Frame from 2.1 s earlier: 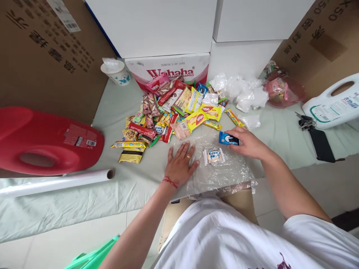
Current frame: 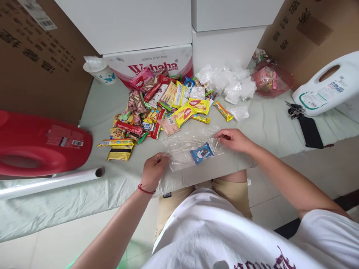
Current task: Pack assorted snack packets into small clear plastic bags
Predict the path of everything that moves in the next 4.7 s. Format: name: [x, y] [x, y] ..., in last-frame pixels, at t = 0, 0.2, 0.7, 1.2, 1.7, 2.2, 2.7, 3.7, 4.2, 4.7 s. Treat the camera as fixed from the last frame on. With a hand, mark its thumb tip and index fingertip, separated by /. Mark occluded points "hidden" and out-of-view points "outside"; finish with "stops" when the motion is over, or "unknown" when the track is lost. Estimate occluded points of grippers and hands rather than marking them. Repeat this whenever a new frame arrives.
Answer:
blue snack packet: [202, 153] [202, 153] [207, 147] [207, 148] [207, 154] [201, 152] [199, 155] [190, 162] [210, 156] [205, 153]
clear plastic wrap: [192, 152] [193, 149] [199, 144] [198, 143] [190, 147] [198, 148] [196, 150] [200, 158] [211, 154] [213, 152]
left hand: [168, 155]/[168, 159] [156, 157]/[154, 153] [206, 154]/[211, 149] [204, 156]/[209, 149] [201, 158]/[209, 151] [190, 151]/[199, 147] [190, 150]/[195, 150] [182, 146]/[176, 148] [206, 150]/[208, 147] [208, 154]/[210, 149]
right hand: [218, 140]/[215, 140] [217, 136]/[215, 138] [220, 126]/[218, 128] [197, 133]/[196, 134] [203, 147]/[199, 149] [204, 145]/[194, 141] [201, 151]/[191, 151] [196, 168]/[193, 171] [209, 157]/[205, 161] [220, 149]/[221, 149]

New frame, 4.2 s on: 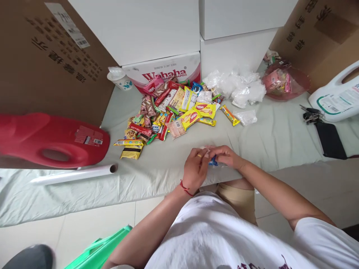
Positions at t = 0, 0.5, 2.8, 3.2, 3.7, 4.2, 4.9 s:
small white snack packet: hidden [215, 157] [294, 85] stops
clear plastic wrap: [213, 159] [215, 157] [294, 85] stops
clear plastic wrap: [247, 117] [247, 117] [247, 117] [247, 117] [242, 120] [203, 145] [209, 146]
right hand: [212, 161]/[208, 165] [224, 154]/[225, 154] [295, 74]/[297, 81] [287, 84]/[280, 83] [245, 122]/[242, 122] [209, 157]/[201, 154] [226, 122]/[229, 126]

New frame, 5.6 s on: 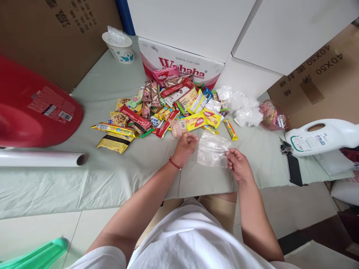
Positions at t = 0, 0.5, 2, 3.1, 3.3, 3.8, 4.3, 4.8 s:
clear plastic wrap: [213, 150] [210, 147] [223, 164] [218, 173] [220, 173] [209, 171] [200, 168] [206, 168]
left hand: [202, 137]/[194, 138] [215, 160]/[214, 157] [212, 168]/[206, 157] [202, 155]/[194, 167] [207, 162]/[200, 175] [206, 177]/[197, 155] [175, 146]/[174, 153] [195, 154]/[194, 148]
right hand: [226, 153]/[228, 153] [224, 149]/[224, 151] [231, 175]/[228, 175] [242, 190]/[241, 180] [231, 183]/[236, 165] [210, 167]/[206, 170] [226, 152]/[224, 157] [227, 154]/[225, 156]

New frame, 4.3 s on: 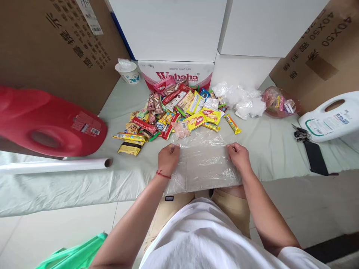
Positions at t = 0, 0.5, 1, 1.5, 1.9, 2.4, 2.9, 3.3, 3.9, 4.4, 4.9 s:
clear plastic wrap: [203, 163] [209, 162] [211, 163] [211, 163] [211, 163] [211, 163] [211, 163] [211, 163] [211, 163] [202, 166] [202, 164]
yellow Nabati wafer packet: [211, 115] [211, 115] [208, 113] [220, 108] [200, 93] [197, 103] [212, 137] [203, 152] [201, 152] [205, 153] [205, 153]
yellow and white wafer packet: [196, 104] [196, 104] [196, 104] [196, 104] [196, 104] [197, 108] [209, 145] hidden hidden hidden hidden
left hand: [178, 144]/[178, 152] [197, 151]/[197, 145] [198, 156]/[197, 144] [198, 156]/[197, 144] [198, 156]/[198, 144] [197, 156]/[197, 144] [194, 153]/[198, 144] [184, 152]/[191, 139] [184, 153]/[191, 139] [181, 151]/[186, 142] [174, 188]/[179, 187]
right hand: [227, 145]/[227, 150] [229, 147]/[229, 150] [210, 123]/[209, 112] [225, 115]/[220, 102] [204, 96]/[196, 88] [201, 103]/[193, 96] [213, 151]/[208, 134] [202, 165]/[199, 146] [201, 163]/[199, 143] [215, 187]/[217, 159] [232, 175]/[227, 175]

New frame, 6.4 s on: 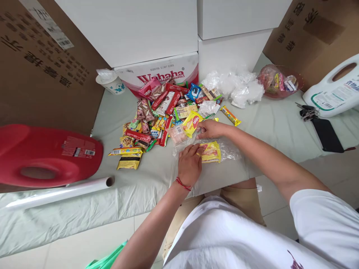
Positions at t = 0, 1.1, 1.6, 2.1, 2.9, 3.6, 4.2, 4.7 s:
clear plastic wrap: [206, 153] [201, 157] [203, 157] [215, 153] [216, 154] [210, 156] [205, 153] [206, 155]
left hand: [199, 156]/[205, 148] [176, 150]/[173, 150] [186, 151]/[180, 154] [208, 161]/[209, 151] [207, 162]/[212, 152] [208, 164]/[214, 154] [194, 166]/[201, 166] [210, 176]/[211, 155]
right hand: [198, 136]/[198, 133] [209, 161]/[195, 160] [211, 163]/[197, 159] [237, 145]/[228, 145] [247, 135]/[242, 134] [220, 148]/[223, 149] [201, 157]/[201, 156] [214, 179]/[208, 170]

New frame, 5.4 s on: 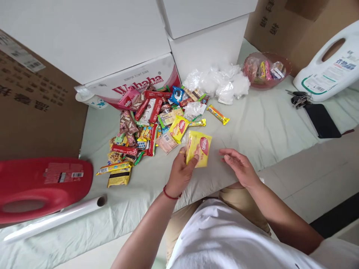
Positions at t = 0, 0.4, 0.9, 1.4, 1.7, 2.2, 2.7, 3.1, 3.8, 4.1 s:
clear plastic wrap: [198, 149] [223, 155] [287, 46] [267, 66] stops
yellow Nabati wafer packet: [199, 149] [223, 155] [287, 46] [267, 66] stops
clear plastic wrap: [194, 111] [194, 111] [194, 111] [194, 111] [194, 111] [212, 101] [204, 165] [207, 171] [206, 156] [205, 171]
left hand: [199, 155]/[198, 145] [225, 160]/[224, 154] unknown
right hand: [225, 157]/[219, 153] [226, 158]/[221, 153] [285, 44]/[280, 49] [258, 81]/[254, 81] [223, 102]/[219, 102] [216, 110]/[215, 111] [210, 172]/[209, 173] [223, 161]/[224, 161] [219, 160]/[219, 160] [222, 173]/[222, 175]

